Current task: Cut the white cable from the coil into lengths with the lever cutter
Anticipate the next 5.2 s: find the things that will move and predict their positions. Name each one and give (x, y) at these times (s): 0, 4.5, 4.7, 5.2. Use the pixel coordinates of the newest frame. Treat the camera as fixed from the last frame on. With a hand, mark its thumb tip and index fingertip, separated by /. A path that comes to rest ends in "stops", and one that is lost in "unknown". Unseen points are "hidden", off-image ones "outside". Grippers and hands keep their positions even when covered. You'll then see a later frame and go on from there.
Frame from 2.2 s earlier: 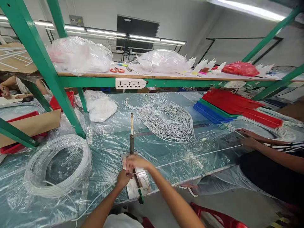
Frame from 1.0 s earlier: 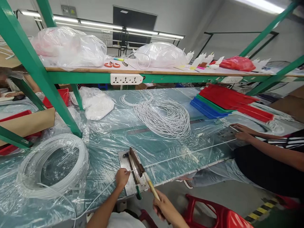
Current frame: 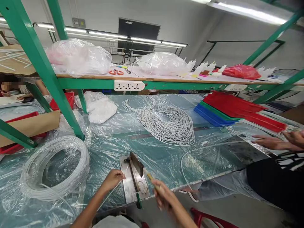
cutter lever with wooden handle: (148, 175) (131, 135) (131, 135) (140, 146)
white cable strand: (122, 177) (132, 178) (133, 179) (132, 177)
left hand: (126, 174)/(125, 179) (132, 175)/(130, 185) (133, 177)/(132, 182) (132, 175)/(131, 181)
right hand: (159, 185)/(150, 182) (128, 149)/(130, 152) (135, 124)/(132, 127) (148, 135)/(141, 142)

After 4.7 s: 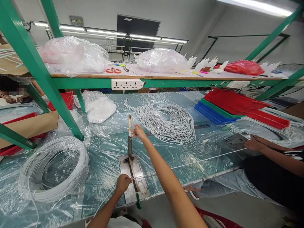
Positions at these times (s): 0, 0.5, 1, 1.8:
cutter lever with wooden handle: (130, 135) (139, 147) (147, 187) (146, 187)
white cable strand: (132, 179) (131, 177) (131, 176) (127, 175)
right hand: (134, 124)/(131, 127) (146, 135)/(140, 142) (148, 203)/(152, 211) (154, 205)/(153, 193)

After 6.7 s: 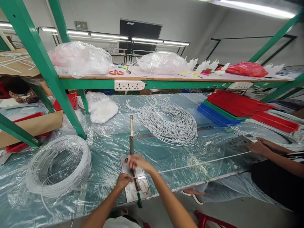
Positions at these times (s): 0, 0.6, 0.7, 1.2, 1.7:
cutter lever with wooden handle: (132, 134) (137, 138) (139, 144) (148, 185) (145, 193)
right hand: (128, 157)/(127, 164) (146, 123)/(136, 130) (148, 132)/(141, 141) (148, 200)/(152, 209) (142, 205)/(147, 216)

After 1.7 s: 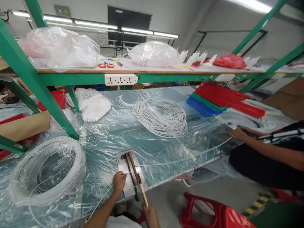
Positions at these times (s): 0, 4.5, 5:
cutter lever with wooden handle: (142, 187) (126, 132) (126, 132)
white cable strand: (126, 174) (126, 182) (127, 174)
left hand: (126, 172)/(126, 178) (127, 179)/(127, 180) (127, 173)/(127, 177)
right hand: (139, 200)/(144, 209) (71, 188)/(68, 195) (122, 145)/(120, 147)

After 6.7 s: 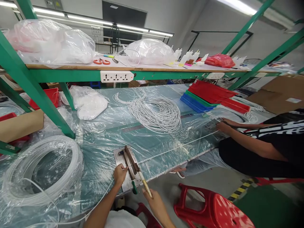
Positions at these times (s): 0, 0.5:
right hand: (143, 188)/(147, 197) (143, 193)/(142, 192)

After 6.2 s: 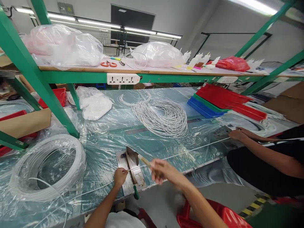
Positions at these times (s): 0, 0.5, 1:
cutter lever with wooden handle: (142, 158) (145, 183) (145, 184)
right hand: (150, 162)/(149, 166) (145, 195)/(150, 203) (146, 200)/(145, 197)

